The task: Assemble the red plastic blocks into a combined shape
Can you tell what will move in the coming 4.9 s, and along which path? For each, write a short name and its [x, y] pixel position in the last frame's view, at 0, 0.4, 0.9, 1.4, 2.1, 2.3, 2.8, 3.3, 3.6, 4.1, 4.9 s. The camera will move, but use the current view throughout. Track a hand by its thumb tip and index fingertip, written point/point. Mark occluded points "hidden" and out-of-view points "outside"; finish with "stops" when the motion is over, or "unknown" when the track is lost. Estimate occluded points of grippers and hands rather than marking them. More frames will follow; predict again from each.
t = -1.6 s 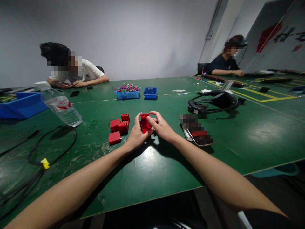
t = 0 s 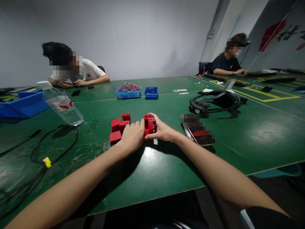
red plastic cover block: [115, 137] [114, 138] [113, 140] [133, 133] [156, 126] [157, 126] [159, 120] [155, 117] [156, 117] stops
left hand: [144, 135]/[143, 122] [142, 135]/[125, 139] [140, 138]/[128, 145] [148, 136]/[148, 118] [154, 136]/[145, 114] stops
right hand: [145, 140]/[146, 114] [144, 140]/[146, 116] [144, 141]/[145, 117] [146, 139]/[147, 113] [153, 137]/[148, 120] [154, 133]/[153, 123] [154, 123]/[160, 116] [155, 116]/[158, 113] [157, 115]/[158, 113] [162, 113]/[160, 113] [157, 114]/[161, 113]

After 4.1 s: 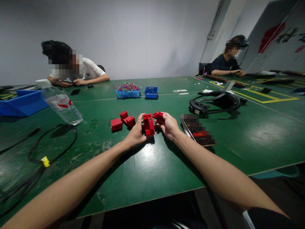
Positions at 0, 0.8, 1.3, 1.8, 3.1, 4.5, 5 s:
right hand: [162, 113]/[160, 113] [157, 114]/[161, 113] [163, 110]/[159, 112] [164, 112]/[159, 115] [166, 108]/[158, 115] [156, 113]/[159, 115] [156, 116]/[160, 114]

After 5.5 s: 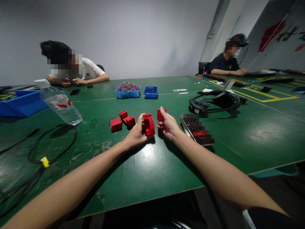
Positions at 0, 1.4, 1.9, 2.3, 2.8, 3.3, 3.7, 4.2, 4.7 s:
red plastic cover block: [161, 116] [146, 122] [149, 123] [149, 124] [149, 124] [149, 125] [148, 125] stops
left hand: [153, 136]/[148, 115] [154, 136]/[151, 123] [151, 135]/[147, 113] [151, 135]/[148, 112] [152, 135]/[148, 113] [152, 134]/[149, 113] [154, 136]/[148, 112] [149, 124]/[149, 116] [150, 120]/[150, 120]
right hand: [158, 108]/[160, 114] [145, 130]/[141, 117] [145, 131]/[143, 118] [147, 131]/[143, 119] [145, 127]/[145, 114] [145, 123]/[147, 113] [144, 125]/[146, 115] [142, 135]/[143, 116] [142, 133]/[144, 117]

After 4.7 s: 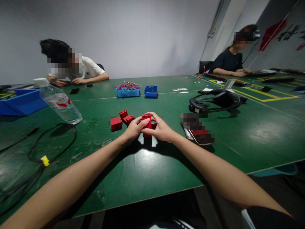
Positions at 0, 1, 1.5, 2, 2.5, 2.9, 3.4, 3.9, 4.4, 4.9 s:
red notched plastic base block: [147, 126] [146, 126] [146, 127] [156, 119] [170, 112] stops
red plastic cover block: [147, 123] [146, 124] [146, 125] [157, 115] [171, 106] stops
red notched plastic base block: [126, 118] [126, 118] [126, 118] [126, 118] [126, 118] [126, 118] [126, 118] [129, 117] [149, 122] [153, 119]
left hand: [150, 119]/[150, 119] [148, 119]/[149, 119] [145, 118]/[148, 121] [154, 129]/[155, 124] [152, 134]/[153, 131] [150, 133]/[152, 133] [151, 130]/[151, 123] [147, 128]/[144, 117] [152, 130]/[148, 122] [148, 129]/[152, 125]
right hand: [142, 132]/[144, 116] [140, 136]/[144, 115] [145, 135]/[144, 113] [151, 125]/[158, 108] [152, 121]/[146, 115] [149, 124]/[147, 120] [153, 126]/[155, 122] [153, 127]/[154, 123] [155, 121]/[154, 122] [154, 118]/[153, 123]

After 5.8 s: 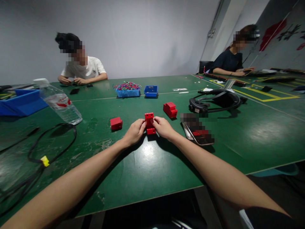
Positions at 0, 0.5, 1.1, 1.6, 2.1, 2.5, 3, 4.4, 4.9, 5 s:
red notched plastic base block: [150, 124] [149, 124] [149, 124] [149, 124] [149, 124] [149, 124] [149, 124] [150, 117] stops
left hand: [146, 123]/[148, 124] [145, 122]/[147, 126] [145, 121]/[145, 127] [146, 121]/[146, 127] [145, 121]/[146, 127] [145, 121]/[146, 126] [145, 120]/[146, 126] [145, 124]/[147, 115] [145, 120]/[143, 113] [143, 119]/[141, 112]

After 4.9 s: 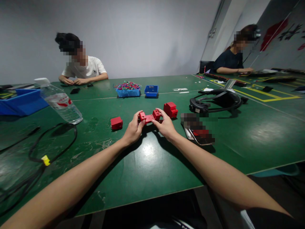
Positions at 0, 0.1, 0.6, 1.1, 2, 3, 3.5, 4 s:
red notched plastic base block: [149, 118] [148, 118] [148, 119] [149, 121] [144, 118] [149, 116] [148, 119] [144, 125]
left hand: [145, 120]/[143, 112] [143, 118]/[142, 112] [148, 121]/[139, 110] [151, 127]/[147, 114] [139, 111]/[140, 120] [136, 113]/[142, 125] [141, 114]/[145, 117] [142, 116]/[141, 113]
right hand: [152, 120]/[155, 109] [151, 120]/[154, 109] [151, 117]/[154, 112] [155, 114]/[153, 120] [150, 113]/[151, 122] [157, 111]/[154, 122] [149, 115]/[152, 113] [141, 132]/[142, 119]

